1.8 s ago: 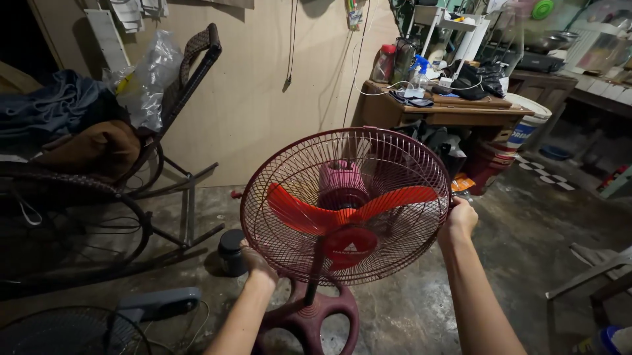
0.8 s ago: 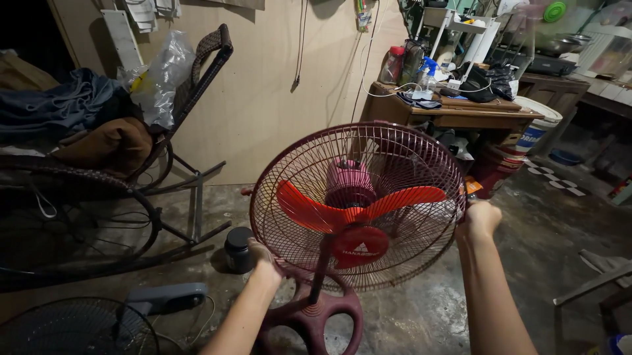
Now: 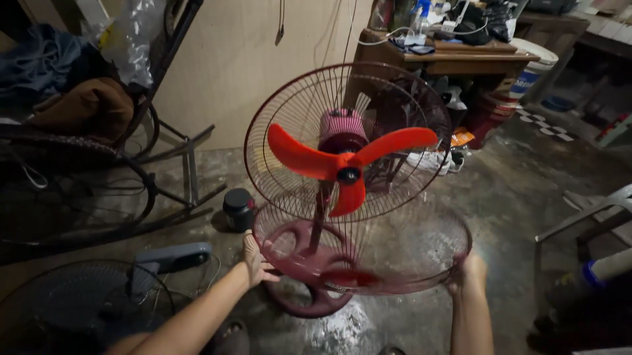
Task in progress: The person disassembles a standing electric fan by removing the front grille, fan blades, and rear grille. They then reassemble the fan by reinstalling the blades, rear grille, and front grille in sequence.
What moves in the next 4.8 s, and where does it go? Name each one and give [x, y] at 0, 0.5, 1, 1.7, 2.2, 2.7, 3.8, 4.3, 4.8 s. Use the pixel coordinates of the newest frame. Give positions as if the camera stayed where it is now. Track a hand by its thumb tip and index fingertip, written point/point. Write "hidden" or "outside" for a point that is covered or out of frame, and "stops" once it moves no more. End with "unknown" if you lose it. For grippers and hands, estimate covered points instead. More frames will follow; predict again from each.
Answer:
maroon front fan grille with red center badge: [357, 258] [316, 320] [321, 307] [321, 304] [314, 275] stops
left hand: [249, 229]/[273, 243] [254, 302]/[249, 303] [272, 301]/[265, 304] [274, 302]/[258, 290] [295, 274]/[292, 277] [289, 183]/[285, 170] [308, 177]/[318, 149] stops
right hand: [461, 247]/[456, 242] [385, 339]/[383, 332] [379, 340]/[377, 339] [374, 338]/[382, 341] [334, 277]/[329, 280] [350, 187]/[360, 187] [340, 179]/[354, 191] [340, 180]/[355, 185] [338, 179]/[356, 184]

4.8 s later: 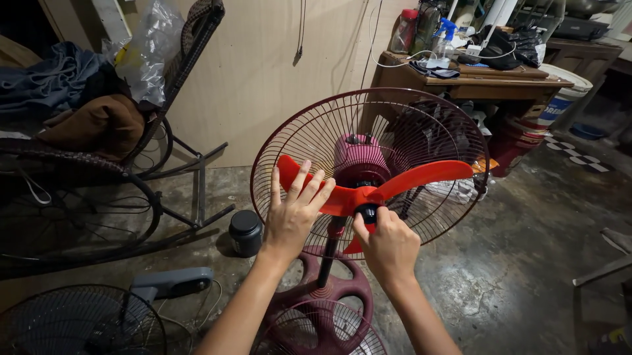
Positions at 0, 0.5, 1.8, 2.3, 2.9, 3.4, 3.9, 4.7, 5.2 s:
right hand: [356, 215]/[377, 221] [375, 207]/[376, 217] [360, 220]/[376, 206] [359, 217]/[376, 211] [357, 217]/[378, 217] [357, 222]/[379, 220] [358, 225]/[381, 220] [362, 228]/[377, 207] [365, 226]/[373, 204]

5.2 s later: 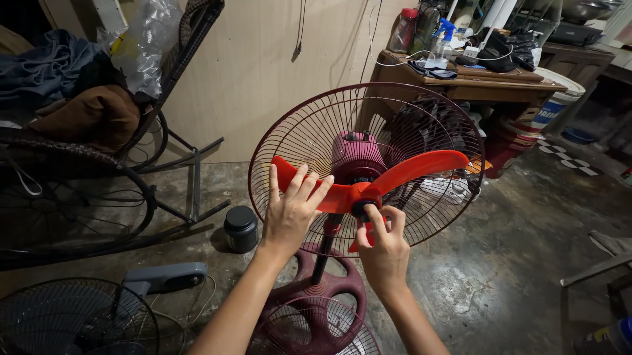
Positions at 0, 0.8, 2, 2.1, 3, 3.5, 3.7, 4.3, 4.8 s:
left hand: [319, 209]/[330, 178] [320, 210]/[331, 179] [320, 210]/[331, 179] [320, 210]/[331, 179] [321, 212]/[331, 176] [321, 213]/[331, 179] [321, 213]/[332, 179] [332, 203]/[290, 144] [290, 172]/[290, 162]
right hand: [362, 224]/[371, 202] [361, 226]/[376, 205] [362, 225]/[375, 207] [363, 224]/[368, 207] [359, 213]/[371, 201] [361, 214]/[376, 218] [367, 210]/[382, 214] [359, 220]/[371, 204] [358, 215]/[381, 202]

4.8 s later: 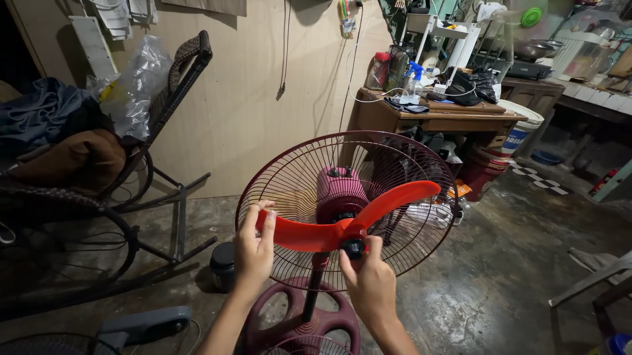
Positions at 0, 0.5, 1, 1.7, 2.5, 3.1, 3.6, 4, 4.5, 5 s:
red three-blade fan propeller: [349, 232] [339, 235] [328, 243] [324, 247] [349, 247] [358, 247] [355, 243] [342, 241] [345, 247] [339, 252]
black round blade cap: [354, 248] [351, 248] [352, 250] [352, 252] [342, 274] [353, 289] [373, 308] [370, 285] hidden hidden
left hand: [273, 212]/[273, 202] [304, 249]/[276, 195] [294, 250]/[285, 204] [294, 250]/[285, 207] [296, 251]/[289, 205] [298, 250]/[291, 205] [298, 255]/[289, 208] [294, 251]/[304, 222] [300, 261]/[304, 230] [299, 268]/[306, 239]
right hand: [342, 251]/[363, 237] [362, 243]/[356, 260] [361, 246]/[366, 256] [373, 246]/[357, 248] [345, 260]/[340, 259] [353, 264]/[349, 272] [368, 278]/[367, 286] [369, 258]/[371, 247] [372, 253]/[369, 245] [372, 254]/[371, 245]

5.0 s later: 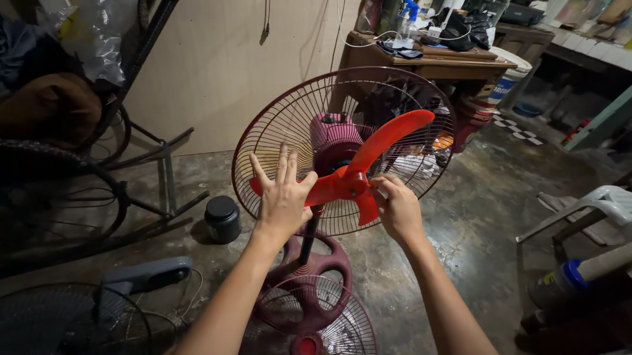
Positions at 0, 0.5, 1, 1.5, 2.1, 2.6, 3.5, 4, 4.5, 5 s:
red three-blade fan propeller: [351, 183] [357, 183] [351, 183] [357, 190] [361, 288] outside [314, 352] stops
left hand: [305, 207]/[310, 179] [307, 209]/[315, 181] [311, 206]/[321, 170] [329, 205]/[332, 183] [341, 256]/[346, 210] [316, 240]/[312, 227] [294, 224]/[287, 223] [283, 200]/[281, 194] unknown
right hand: [373, 191]/[372, 183] [378, 193]/[372, 184] [336, 195]/[365, 176] [338, 205]/[371, 189] [349, 290]/[369, 293] outside/[319, 339] [354, 213]/[356, 209] [327, 162]/[356, 158] [336, 163]/[363, 155] [333, 163]/[359, 157]

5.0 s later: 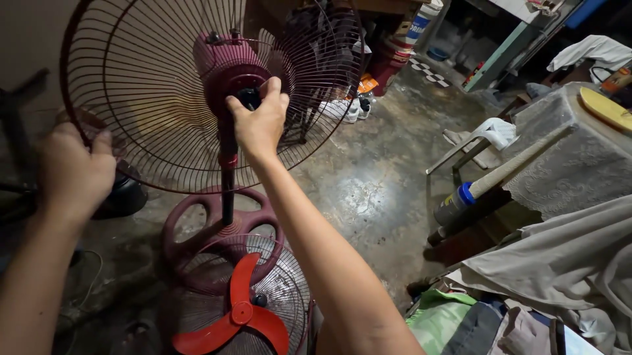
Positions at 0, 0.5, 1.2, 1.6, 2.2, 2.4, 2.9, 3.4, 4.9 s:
black grille lock nut: [248, 99] [248, 95] [237, 94] [246, 101] [239, 95] [231, 95] [234, 94] [233, 90] [240, 87]
left hand: [106, 137]/[98, 134] [108, 132]/[98, 128] [105, 127]/[97, 116] [128, 131]/[107, 123] [135, 124]/[122, 123] [135, 122]/[123, 126] [138, 123]/[126, 128] [137, 120]/[124, 136] [139, 120]/[127, 123]
right hand: [231, 99]/[263, 89] [230, 94]/[267, 87] [235, 113]/[246, 83] [247, 88]/[262, 105] [223, 95]/[256, 99] [218, 105]/[252, 83] [219, 99]/[252, 83] [217, 97]/[258, 81] [227, 102]/[248, 68]

